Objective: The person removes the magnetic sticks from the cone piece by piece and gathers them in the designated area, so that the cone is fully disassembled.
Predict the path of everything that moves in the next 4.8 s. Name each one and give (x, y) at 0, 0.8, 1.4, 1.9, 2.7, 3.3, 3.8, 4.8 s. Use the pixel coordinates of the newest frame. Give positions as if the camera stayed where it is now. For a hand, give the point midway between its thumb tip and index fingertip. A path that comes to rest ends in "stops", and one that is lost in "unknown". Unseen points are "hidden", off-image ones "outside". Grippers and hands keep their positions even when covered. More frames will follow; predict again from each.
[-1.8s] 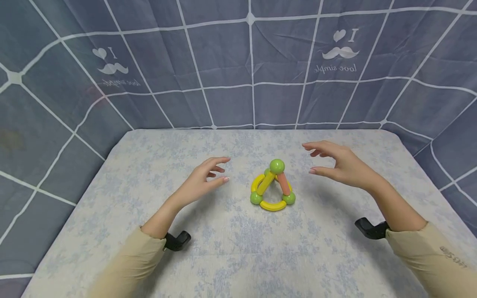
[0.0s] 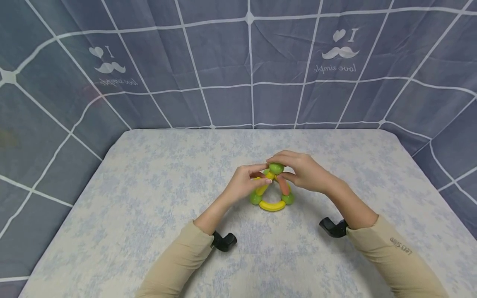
green magnetic ball: (277, 168) (276, 168) (278, 167) (281, 163) (300, 153) (317, 154) stops
right hand: (271, 171) (271, 172) (272, 170) (275, 165) (294, 156) (310, 154) stops

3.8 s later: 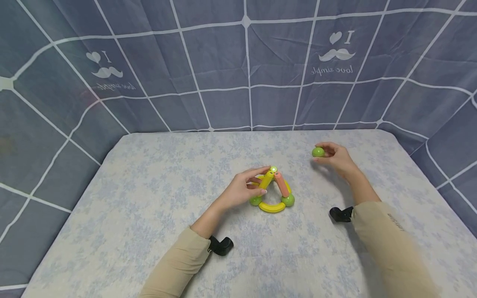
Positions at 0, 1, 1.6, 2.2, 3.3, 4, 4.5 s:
left hand: (266, 180) (265, 181) (264, 182) (256, 185) (257, 191) stops
right hand: (312, 153) (311, 153) (319, 148) (309, 157) (279, 191) (280, 193) (281, 195)

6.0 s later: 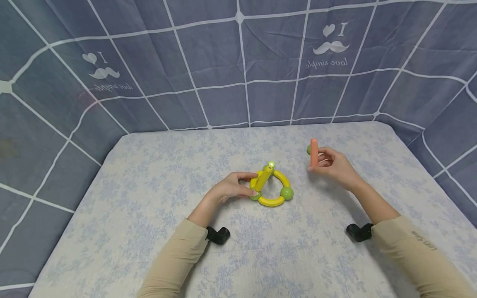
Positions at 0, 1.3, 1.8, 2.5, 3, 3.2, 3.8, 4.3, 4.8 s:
pink magnetic stick: (315, 153) (327, 149) (324, 147) (322, 149) stops
right hand: (309, 161) (324, 154) (323, 154) (322, 154) (325, 154) (321, 152) (279, 165) (265, 169) (265, 166)

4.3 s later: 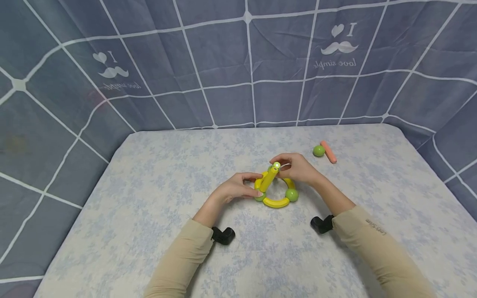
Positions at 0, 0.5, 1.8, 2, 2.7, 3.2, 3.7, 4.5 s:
lime green magnetic stick: (276, 166) (276, 162) (276, 152) (276, 152) (274, 152) (274, 151) (273, 149) (305, 131)
right hand: (271, 169) (271, 167) (272, 160) (271, 160) (270, 159) (270, 160) (270, 156) (300, 136)

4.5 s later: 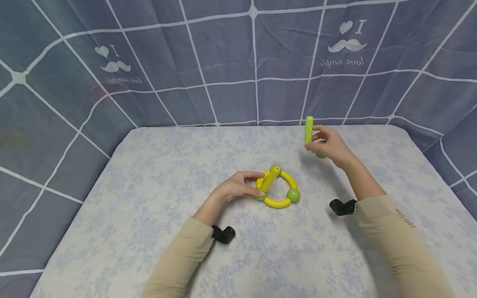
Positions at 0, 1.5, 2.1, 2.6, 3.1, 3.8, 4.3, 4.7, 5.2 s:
lime green magnetic stick: (309, 131) (348, 148) (342, 147) (339, 149) stops
right hand: (304, 136) (347, 154) (342, 153) (341, 153) (342, 150) (278, 173) (261, 184) (260, 182) (259, 180)

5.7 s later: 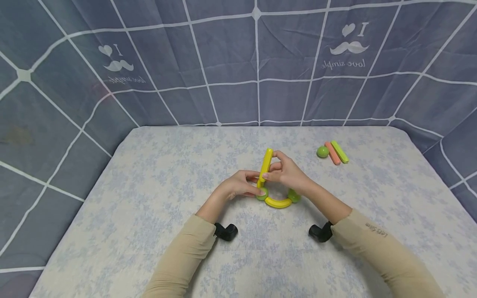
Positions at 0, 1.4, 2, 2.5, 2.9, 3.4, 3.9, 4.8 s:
straight yellow magnetic stick: (265, 165) (325, 138) (358, 137) (360, 147) (354, 152) (349, 152) stops
right hand: (262, 167) (323, 137) (355, 136) (358, 147) (354, 153) (349, 151) stops

